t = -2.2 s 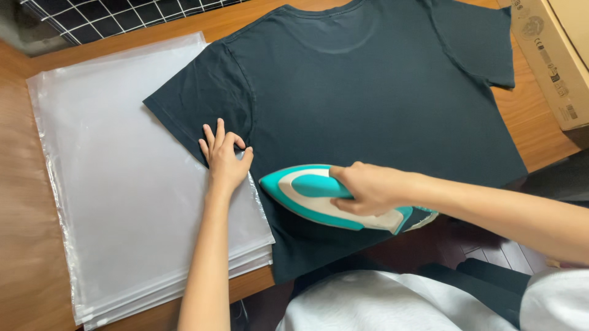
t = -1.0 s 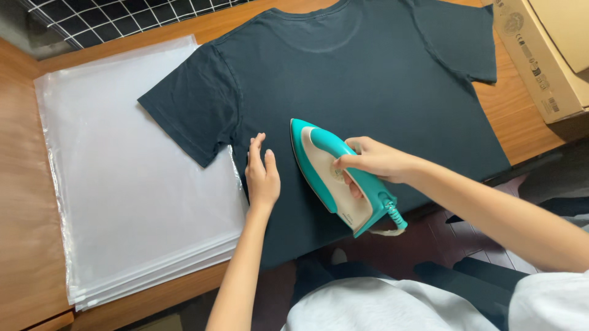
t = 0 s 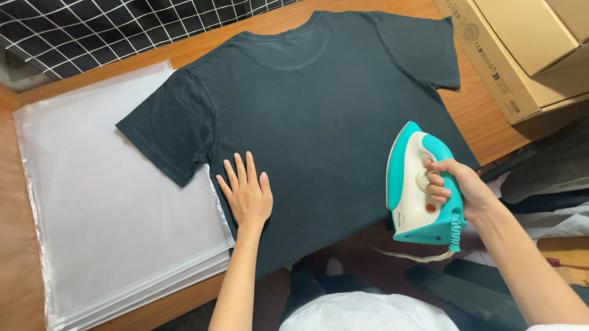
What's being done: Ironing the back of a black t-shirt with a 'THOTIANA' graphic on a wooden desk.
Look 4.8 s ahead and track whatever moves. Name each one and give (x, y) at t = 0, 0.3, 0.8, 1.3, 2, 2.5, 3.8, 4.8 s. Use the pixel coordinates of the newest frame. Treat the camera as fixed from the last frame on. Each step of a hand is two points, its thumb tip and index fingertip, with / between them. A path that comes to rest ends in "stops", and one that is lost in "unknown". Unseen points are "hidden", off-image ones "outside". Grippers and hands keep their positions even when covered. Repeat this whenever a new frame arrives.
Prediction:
teal and white iron: (423, 187) (382, 190) (346, 223) (354, 168) (313, 208) (303, 193) (363, 208) (398, 205)
left hand: (262, 175)/(247, 154) (251, 172)/(240, 153) (245, 159)/(241, 140) (219, 145)/(218, 130) (215, 163)/(217, 155) (202, 177)/(208, 177) (268, 181)/(258, 163) (270, 182)/(252, 164)
right hand: (431, 167)/(429, 168) (381, 178)/(378, 178) (358, 232)/(353, 230) (354, 158)/(347, 157) (320, 224)/(322, 224) (297, 193)/(299, 195) (358, 199)/(357, 201) (393, 193)/(390, 196)

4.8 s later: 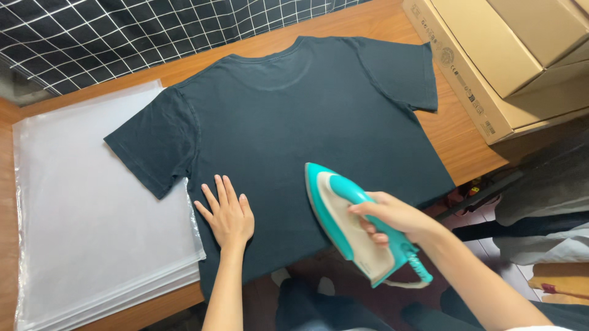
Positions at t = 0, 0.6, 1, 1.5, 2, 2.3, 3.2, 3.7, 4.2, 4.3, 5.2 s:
teal and white iron: (357, 223) (365, 170) (408, 181) (280, 175) (210, 107) (195, 105) (135, 154) (130, 133) (125, 144) (131, 138) (126, 139)
left hand: (242, 198)/(226, 179) (244, 199)/(226, 180) (244, 197)/(227, 181) (151, 168)/(150, 154) (144, 161)/(122, 144) (144, 162)/(117, 143) (113, 152)/(108, 140) (112, 155)/(104, 141) (113, 157)/(105, 143) (113, 157)/(104, 144) (106, 161)/(93, 138)
right hand: (352, 211)/(351, 214) (357, 146)/(355, 151) (417, 150)/(415, 157) (277, 150)/(278, 155) (200, 84)/(206, 91) (187, 85)/(193, 93) (115, 131)/(126, 138) (110, 109)/(122, 119) (106, 122)/(117, 131) (112, 115)/(123, 123) (109, 116)/(122, 126)

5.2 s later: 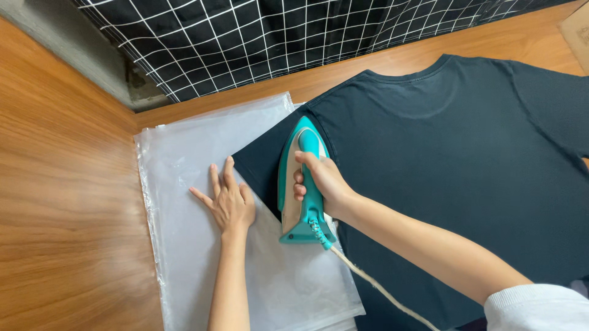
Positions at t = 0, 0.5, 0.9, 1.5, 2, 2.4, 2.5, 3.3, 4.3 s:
teal and white iron: (306, 182) (297, 195) (305, 185) (297, 196) (307, 147) (310, 195) (309, 204) (308, 202) (304, 204)
right hand: (292, 156)/(296, 164) (284, 186)/(287, 190) (289, 156)/(292, 164) (279, 185)/(282, 188) (295, 127)/(295, 129) (294, 181)/(295, 183) (293, 186)/(295, 189) (294, 175)/(296, 183) (284, 183)/(286, 190)

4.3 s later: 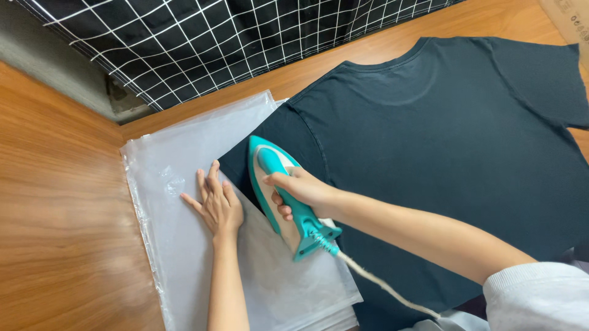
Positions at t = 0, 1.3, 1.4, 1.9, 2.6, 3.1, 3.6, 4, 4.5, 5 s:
teal and white iron: (287, 199) (334, 166) (359, 161) (381, 210) (358, 137) (373, 173) (376, 144) (370, 135) (392, 150) (385, 149)
left hand: (224, 184)/(215, 164) (230, 173)/(218, 163) (249, 171)/(234, 158) (317, 171)/(307, 148) (294, 167)/(275, 148) stops
right hand: (264, 179)/(267, 186) (325, 134)/(341, 149) (353, 132)/(368, 149) (381, 190)/(378, 195) (356, 120)/(362, 127) (368, 156)/(372, 166) (373, 126)/(372, 133) (366, 113)/(364, 121) (391, 132)/(391, 139) (380, 131)/(381, 139)

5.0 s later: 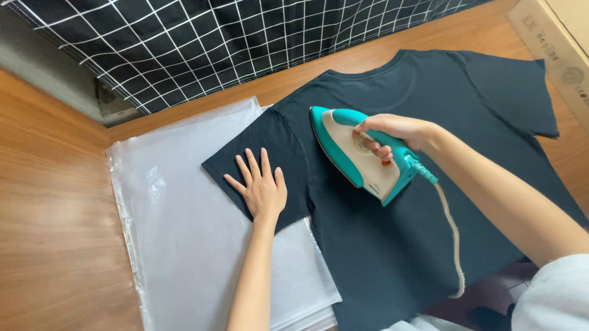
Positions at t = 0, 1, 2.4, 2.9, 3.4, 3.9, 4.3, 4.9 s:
teal and white iron: (362, 152) (415, 196) (427, 275) (460, 312) (520, 262) (568, 252) (470, 251) (525, 197)
left hand: (278, 171)/(263, 151) (282, 199)/(273, 181) (283, 241)/(273, 221) (319, 238)/(302, 215) (379, 250)/(371, 226) (374, 246)/(362, 224) (366, 215)/(357, 195) (370, 209)/(357, 188)
right hand: (357, 134)/(359, 143) (418, 187)/(417, 192) (426, 279)/(427, 280) (467, 328)/(471, 327) (517, 242)/(509, 245) (568, 235)/(564, 240) (454, 242)/(453, 245) (525, 169)/(519, 177)

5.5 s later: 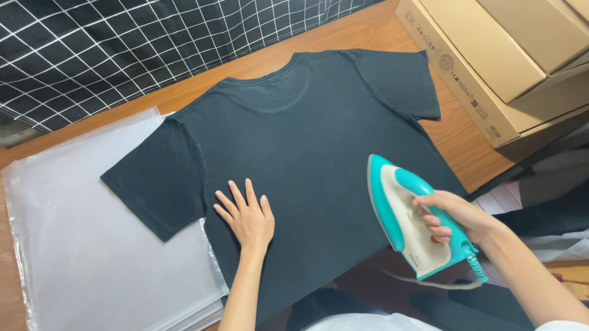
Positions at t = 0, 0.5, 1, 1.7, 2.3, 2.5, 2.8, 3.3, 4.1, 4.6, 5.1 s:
teal and white iron: (415, 218) (388, 162) (421, 196) (362, 240) (302, 230) (324, 262) (315, 268) (312, 288) (428, 206) (489, 133) (497, 106)
left hand: (262, 198)/(247, 180) (262, 194)/(251, 173) (261, 194)/(250, 175) (231, 206)/(224, 191) (215, 231)/(203, 213) (216, 231)/(202, 214) (211, 232)/(200, 214) (215, 226)/(204, 207) (256, 195)/(244, 174) (258, 196)/(244, 174) (262, 194)/(247, 172)
right hand: (416, 198)/(419, 208) (386, 136)/(387, 145) (424, 172)/(425, 179) (362, 236)/(361, 239) (300, 227)/(300, 229) (332, 275)/(334, 275) (314, 276)/(318, 276) (316, 302)/(320, 301) (432, 183)/(437, 193) (507, 142)/(510, 155) (512, 115)/(518, 130)

